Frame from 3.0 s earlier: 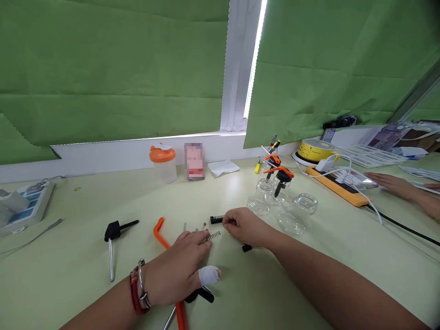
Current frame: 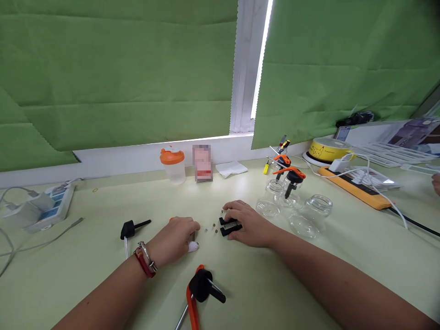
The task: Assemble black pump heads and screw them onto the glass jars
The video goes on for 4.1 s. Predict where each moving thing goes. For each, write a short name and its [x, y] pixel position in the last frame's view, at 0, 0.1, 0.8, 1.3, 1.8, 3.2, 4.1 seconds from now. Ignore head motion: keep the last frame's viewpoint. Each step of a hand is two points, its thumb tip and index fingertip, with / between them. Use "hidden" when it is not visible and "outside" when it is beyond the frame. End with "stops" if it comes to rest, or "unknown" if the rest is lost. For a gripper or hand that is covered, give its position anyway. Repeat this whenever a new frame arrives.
black pump head with metal spout: [201, 285] [201, 285] [201, 285] [201, 285] [201, 285] [201, 285] [194, 254]
orange lever handle: [191, 303] [191, 303] [191, 303] [191, 303] [191, 303] [191, 303] [167, 304]
left hand: [196, 244]/[195, 241] [198, 243]/[194, 241] [199, 239]/[196, 240] [199, 236]/[197, 238] [199, 232]/[204, 240] unknown
right hand: [229, 237]/[224, 222] [227, 237]/[221, 213] [227, 237]/[220, 216] [228, 233]/[221, 215] [228, 233]/[221, 216] [255, 233]/[256, 203] [206, 262]/[212, 277]

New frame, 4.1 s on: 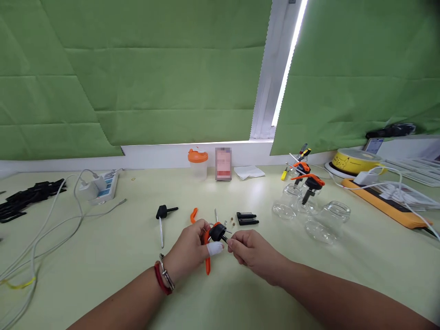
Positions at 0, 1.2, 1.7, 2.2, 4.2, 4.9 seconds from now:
black pump head with metal spout: [218, 233] [229, 295] [215, 240] [250, 213] [146, 211] [146, 214]
orange lever handle: [207, 252] [204, 298] [202, 247] [192, 218] [188, 220] [188, 220]
thin metal rod: [228, 235] [220, 233] [216, 217] stops
black pump head with orange lever: [313, 183] [313, 183] [313, 183] [313, 183] [324, 170] [238, 245]
clear glass jar: [305, 207] [305, 207] [305, 207] [305, 207] [314, 198] [233, 288]
left hand: [222, 245]/[211, 239] [225, 301]/[216, 300] [213, 244]/[211, 247] [196, 217]/[193, 213] [153, 209]/[144, 219] [229, 272]/[223, 215]
right hand: [227, 242]/[231, 255] [219, 219]/[221, 228] [217, 217]/[218, 225] [249, 210]/[244, 209] [320, 178]/[318, 171] [233, 266]/[248, 249]

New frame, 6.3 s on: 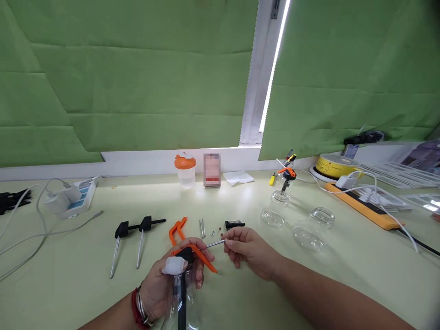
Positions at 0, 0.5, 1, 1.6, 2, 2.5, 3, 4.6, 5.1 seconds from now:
black pump head with orange lever: [185, 256] [188, 256] [187, 255] [171, 245] [168, 243] [183, 256] [177, 251] hidden [199, 274]
clear glass jar: [182, 301] [183, 296] [182, 298] [173, 296] [182, 292] [218, 258] [212, 250] [236, 282] [244, 272]
black plastic plunger tube: [182, 310] [182, 303] [181, 307] [173, 299] [180, 291] [216, 259] [210, 251] [236, 284] [243, 271]
left hand: [187, 266]/[203, 248] [188, 261]/[205, 248] [187, 253]/[205, 248] [171, 237]/[190, 233] [167, 235]/[184, 224] [189, 243]/[193, 246] [178, 231]/[182, 248] unknown

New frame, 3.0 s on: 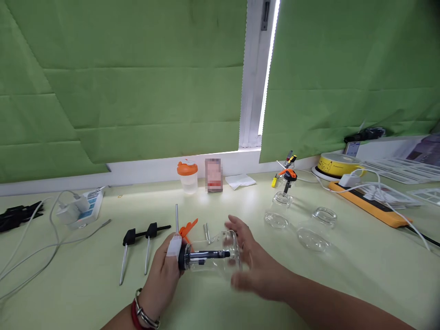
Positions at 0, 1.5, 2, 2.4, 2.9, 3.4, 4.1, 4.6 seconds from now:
black pump head with orange lever: [183, 256] hidden [205, 277] [201, 263] [196, 248] [199, 247] [204, 256] [210, 263]
clear glass jar: [216, 254] [241, 285] [248, 274] [251, 269] [289, 238] [298, 232] [296, 227] [296, 227]
black plastic plunger tube: [214, 255] [241, 286] [246, 273] [236, 259] [227, 245] [229, 246] [231, 255] [233, 258]
right hand: [230, 274]/[225, 229] outside [265, 287]/[261, 294] [272, 288]/[266, 297] [291, 257]/[299, 234] [296, 245]/[318, 216] [228, 257]/[228, 263] [231, 263]/[225, 253]

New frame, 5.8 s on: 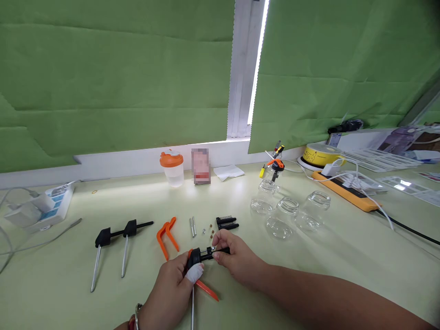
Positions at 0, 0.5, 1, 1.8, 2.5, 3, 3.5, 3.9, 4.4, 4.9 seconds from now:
left hand: [205, 262]/[208, 267] [206, 262]/[211, 262] [205, 260]/[211, 259] [205, 260]/[211, 259] [204, 259]/[208, 261] [204, 258]/[206, 266] [202, 257]/[197, 273] stops

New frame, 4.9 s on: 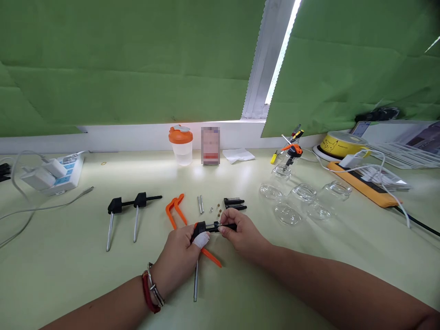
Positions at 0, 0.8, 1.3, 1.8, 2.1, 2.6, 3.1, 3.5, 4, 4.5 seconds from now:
black pump head with orange lever: [200, 229] [199, 230] [200, 230] [200, 229] [198, 229] [206, 238] stops
black plastic plunger tube: [226, 226] [226, 227] [227, 227] [227, 227] [231, 225] [246, 213] [250, 208] [252, 212] [251, 208] [255, 226]
left hand: [209, 233]/[204, 246] [209, 233]/[205, 246] [210, 232]/[205, 246] [210, 232]/[207, 245] [209, 232]/[207, 239] [213, 244]/[207, 251] [211, 246]/[201, 255] [209, 243]/[201, 227] [208, 243]/[201, 225] [208, 249]/[209, 226]
right hand: [221, 228]/[221, 224] [221, 228]/[220, 223] [222, 228]/[221, 223] [222, 229]/[221, 224] [225, 228]/[227, 227] [242, 216]/[238, 217] [249, 210]/[245, 211] [251, 216]/[246, 217] [249, 211]/[246, 212] [257, 235]/[251, 230]

